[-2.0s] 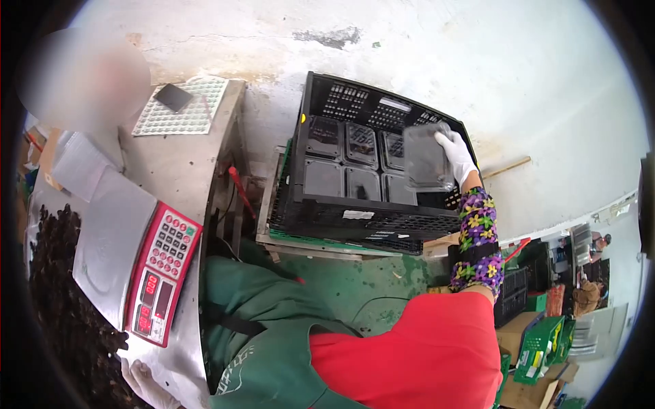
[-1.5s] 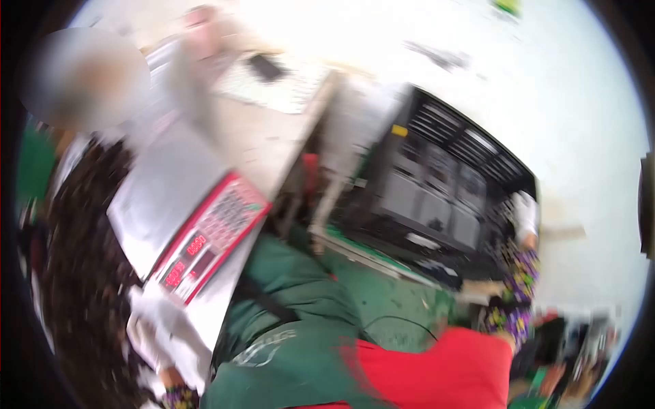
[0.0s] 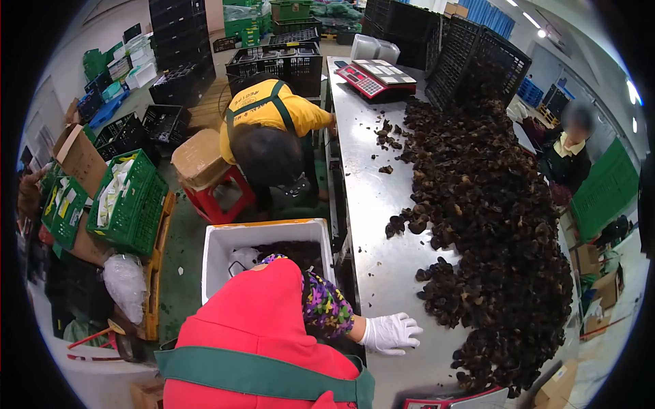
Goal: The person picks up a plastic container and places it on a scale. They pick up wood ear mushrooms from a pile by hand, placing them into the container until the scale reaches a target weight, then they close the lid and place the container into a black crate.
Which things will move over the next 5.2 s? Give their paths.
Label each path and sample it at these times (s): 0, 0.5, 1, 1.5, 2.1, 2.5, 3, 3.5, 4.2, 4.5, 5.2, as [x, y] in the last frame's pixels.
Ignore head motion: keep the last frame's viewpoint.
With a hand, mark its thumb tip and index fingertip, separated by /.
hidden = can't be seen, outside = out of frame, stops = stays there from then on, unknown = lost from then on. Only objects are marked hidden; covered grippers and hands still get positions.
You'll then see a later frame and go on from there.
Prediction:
light brown wood ear mushroom piece: hidden hidden hidden [478, 301] [484, 299] [389, 279] hidden hidden hidden hidden hidden
small dark wood ear mushroom piece: hidden hidden hidden hidden hidden hidden hidden hidden hidden [465, 287] [435, 284]
handful of dark wood ear mushrooms: hidden hidden [453, 298] [446, 307] [446, 317] stops

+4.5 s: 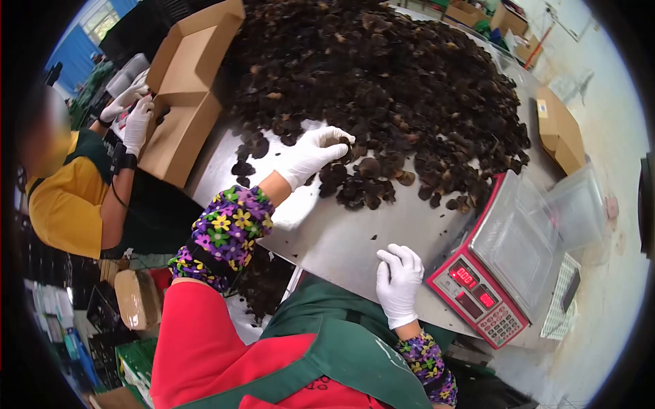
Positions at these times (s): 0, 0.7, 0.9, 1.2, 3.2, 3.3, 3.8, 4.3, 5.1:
small dark wood ear mushroom piece: [344, 143] [312, 175] [304, 177] [329, 203] hidden hidden hidden hidden hidden
small pale scrap: hidden hidden hidden hidden hidden [308, 126] [323, 139] [267, 243] hidden
left hand: [346, 149]/[352, 142] [311, 181]/[320, 164] [306, 182]/[316, 170] [326, 199]/[331, 202] [350, 113]/[347, 108] [358, 117]/[352, 111] [321, 148]/[328, 145] [269, 252]/[274, 252] [344, 132]/[345, 127]

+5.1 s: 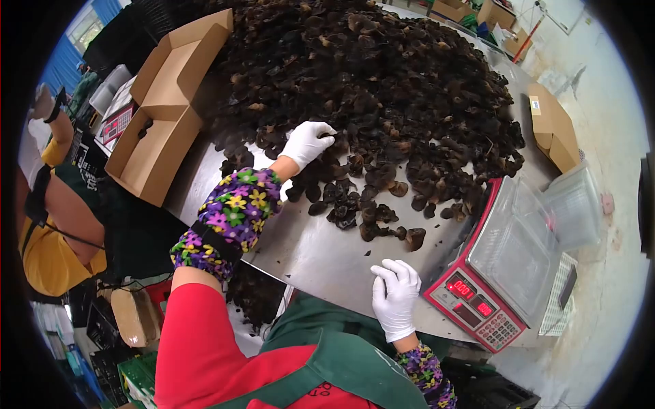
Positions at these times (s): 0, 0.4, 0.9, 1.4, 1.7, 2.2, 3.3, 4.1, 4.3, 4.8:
handful of dark wood ear mushrooms: [354, 204] [354, 204] [366, 210] [374, 231] [382, 242] [373, 231] [373, 231] [373, 232] [380, 239] [371, 237]
small oval wood ear mushroom piece: hidden hidden hidden hidden [320, 168] [348, 163] hidden hidden hidden hidden
left hand: [332, 142]/[332, 136] [327, 153]/[331, 151] [341, 192]/[336, 166] [371, 173]/[364, 148] [396, 225]/[402, 209] [343, 171]/[338, 167] [337, 174]/[335, 173] [359, 192]/[350, 165] [392, 209]/[388, 194] [370, 217]/[356, 187]
right hand: [378, 279]/[376, 270] [379, 279]/[376, 269] [378, 280]/[383, 261] [363, 264]/[400, 230] [368, 264]/[400, 232] [370, 264]/[399, 232] [371, 264]/[397, 233] [372, 264]/[411, 230] [365, 261]/[405, 222] [360, 260]/[400, 214]

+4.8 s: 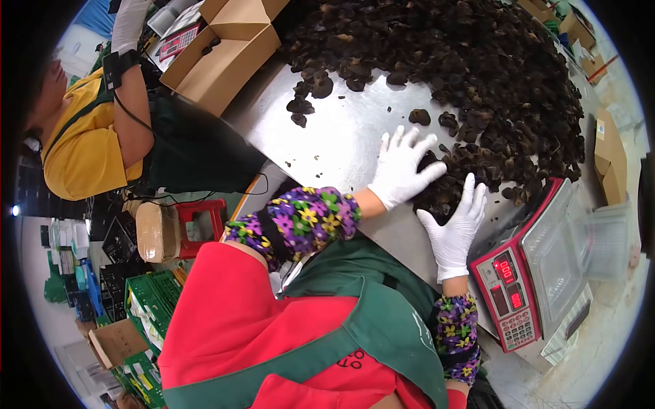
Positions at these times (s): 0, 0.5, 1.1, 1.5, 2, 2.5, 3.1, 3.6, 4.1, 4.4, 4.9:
handful of dark wood ear mushrooms: [440, 190] [449, 190] [577, 239] [574, 261] [566, 271] [566, 271] [566, 271] [566, 271] hidden hidden hidden
left hand: [443, 170]/[436, 137] [470, 176]/[466, 170] [596, 210]/[595, 211] [609, 206]/[604, 184] [530, 36]/[526, 43] [572, 61]/[578, 66] [544, 166]/[547, 152] [354, 168]/[341, 146] [349, 165]/[334, 144] stops
right hand: [421, 211]/[472, 176] [427, 200]/[470, 171] [544, 236]/[602, 219] [553, 265]/[596, 244] [422, 225]/[421, 209] [427, 203]/[430, 180] [418, 206]/[430, 170] [404, 213]/[415, 187] [394, 214]/[405, 187] [396, 213]/[406, 184] [400, 214]/[410, 187]

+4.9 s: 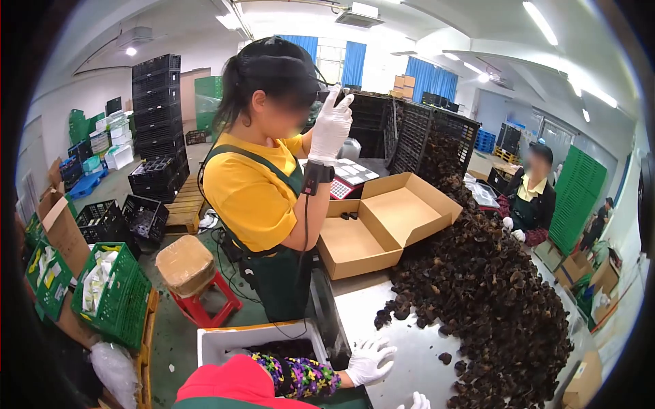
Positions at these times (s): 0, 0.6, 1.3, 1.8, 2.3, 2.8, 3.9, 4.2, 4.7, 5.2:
black cap-mounted camera device: [330, 97] [330, 97] [330, 97] [330, 97] [320, 99] [314, 101] [314, 105] [321, 104] [314, 105] [333, 113]
left hand: [391, 363]/[393, 350] [368, 266]/[374, 248] [306, 127]/[308, 135] [295, 113]/[291, 112] [323, 95]/[302, 95] [309, 101]/[299, 98] [302, 118]/[292, 88] [298, 115]/[289, 90] [294, 119]/[280, 85] [336, 360]/[341, 355]
right hand: [400, 407]/[417, 393] [404, 408]/[420, 394] [401, 296]/[406, 265] [380, 263]/[384, 241] [381, 242]/[384, 224] [361, 138]/[363, 125] [311, 111]/[303, 89] [338, 107]/[337, 77] [333, 116]/[335, 84] [389, 390]/[397, 371]

